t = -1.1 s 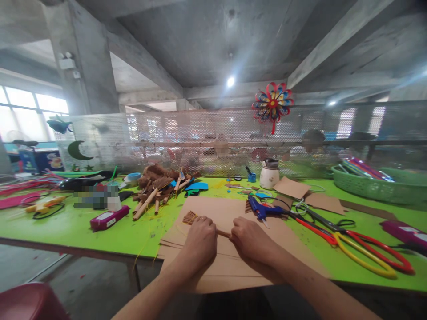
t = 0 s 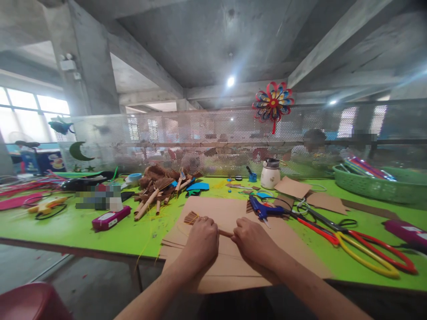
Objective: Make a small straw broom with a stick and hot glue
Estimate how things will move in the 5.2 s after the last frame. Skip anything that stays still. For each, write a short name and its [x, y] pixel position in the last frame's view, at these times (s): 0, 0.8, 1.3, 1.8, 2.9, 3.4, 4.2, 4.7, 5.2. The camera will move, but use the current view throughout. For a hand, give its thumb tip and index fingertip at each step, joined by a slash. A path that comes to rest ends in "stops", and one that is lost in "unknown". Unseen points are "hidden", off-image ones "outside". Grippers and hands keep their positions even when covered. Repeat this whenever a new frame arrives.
small brown paper broom: [223, 233] [223, 233] [223, 233] [221, 233] [222, 234] [221, 233] [221, 230] [223, 202] [233, 195]
yellow string: [196, 219] [196, 219] [197, 219] [195, 219] [197, 220] [195, 219] [254, 263] [254, 248] [258, 239]
left hand: [217, 231]/[216, 237] [216, 231]/[216, 237] [217, 231]/[216, 236] [216, 233]/[215, 237] [217, 232]/[215, 237] [215, 233]/[215, 237] [217, 227]/[221, 214] [210, 205]/[211, 205] [238, 200]/[245, 203]
right hand: [235, 237]/[238, 242] [240, 238]/[241, 242] [241, 239]/[246, 245] [242, 240]/[245, 247] [241, 239]/[245, 246] [240, 239]/[244, 244] [237, 235]/[241, 240] [238, 219]/[245, 228] [243, 208]/[243, 217]

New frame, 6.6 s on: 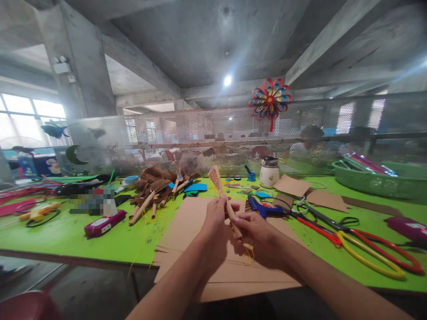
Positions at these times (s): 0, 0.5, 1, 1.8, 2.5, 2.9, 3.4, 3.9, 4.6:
small brown paper broom: [226, 204] [228, 202] [227, 211] [227, 205] [224, 218] [207, 229] [206, 237] [211, 208] [214, 198]
yellow string: [248, 251] [248, 251] [240, 251] [229, 257] [223, 258] [220, 258] [247, 153] [210, 263] [217, 239]
left hand: [228, 197]/[230, 199] [227, 196]/[234, 197] [230, 199]/[234, 201] [231, 207]/[217, 190] [226, 218]/[223, 202] [211, 228]/[219, 222] [209, 235]/[215, 230] [215, 206]/[218, 201] [216, 197]/[219, 190]

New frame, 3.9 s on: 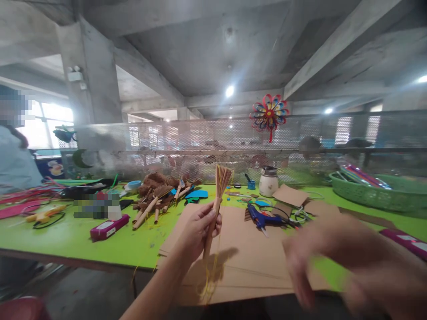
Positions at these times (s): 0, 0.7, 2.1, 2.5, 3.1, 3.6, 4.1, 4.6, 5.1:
small brown paper broom: [215, 213] [217, 204] [220, 202] [217, 200] [213, 207] [216, 209] [217, 212] [216, 216] [212, 220]
yellow string: [213, 265] [220, 243] [222, 248] [227, 261] [220, 270] [224, 279] [227, 280] [225, 279] [227, 285]
left hand: [219, 211]/[221, 207] [219, 203]/[222, 197] [227, 203]/[223, 198] [224, 198]/[219, 197] [215, 204]/[216, 202] [219, 210]/[218, 208] [220, 209]/[220, 206] [218, 211]/[217, 207] [217, 208]/[213, 210]
right hand: [301, 252]/[281, 249] [226, 247]/[225, 260] [234, 212]/[231, 213] [224, 221]/[220, 228] [233, 229]/[228, 226] [234, 244]/[227, 229] [232, 264]/[232, 281] [229, 270]/[234, 290] [241, 279]/[237, 283]

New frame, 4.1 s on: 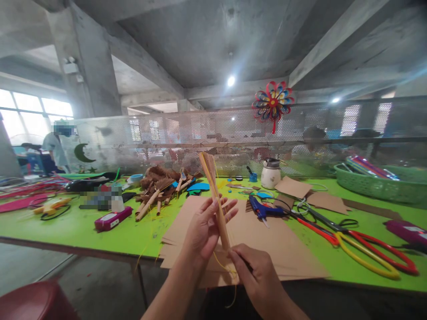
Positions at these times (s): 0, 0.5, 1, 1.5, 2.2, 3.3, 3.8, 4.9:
small brown paper broom: [218, 204] [217, 208] [212, 212] [212, 198] [220, 210] [247, 242] [243, 240] [231, 232]
yellow string: [227, 270] [225, 268] [228, 275] [235, 291] [239, 294] outside [293, 308] hidden
left hand: [220, 201]/[220, 198] [218, 203]/[218, 199] [216, 200]/[213, 202] [220, 199]/[217, 201] [223, 212]/[226, 210] [239, 240]/[238, 243] [238, 242]/[239, 247] [231, 232]/[229, 237]
right hand: [232, 254]/[232, 270] [230, 260]/[234, 279] [241, 270]/[237, 272] [224, 238]/[218, 230] [237, 242]/[229, 255] [263, 249]/[261, 272] [261, 242]/[257, 258] [251, 237]/[248, 236]

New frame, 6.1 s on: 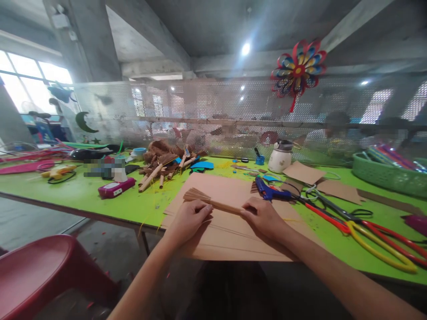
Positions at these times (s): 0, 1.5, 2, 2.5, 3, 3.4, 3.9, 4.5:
small brown paper broom: [220, 206] [232, 170] [229, 178] [229, 182] stops
yellow string: [291, 222] [248, 213] stops
blue hot glue gun: [269, 191] [269, 191] [264, 188] [268, 186] [270, 172] [267, 175] [268, 176] [266, 178]
left hand: [213, 208]/[212, 218] [241, 182]/[242, 182] [229, 186]/[234, 187] [227, 188]/[232, 190] [227, 189]/[233, 192] stops
right hand: [242, 213]/[243, 214] [256, 192]/[252, 195] [267, 197]/[265, 193] [269, 193]/[267, 188] [270, 180]/[265, 186] [262, 183]/[261, 192] [262, 183]/[264, 192] [260, 187]/[264, 194]

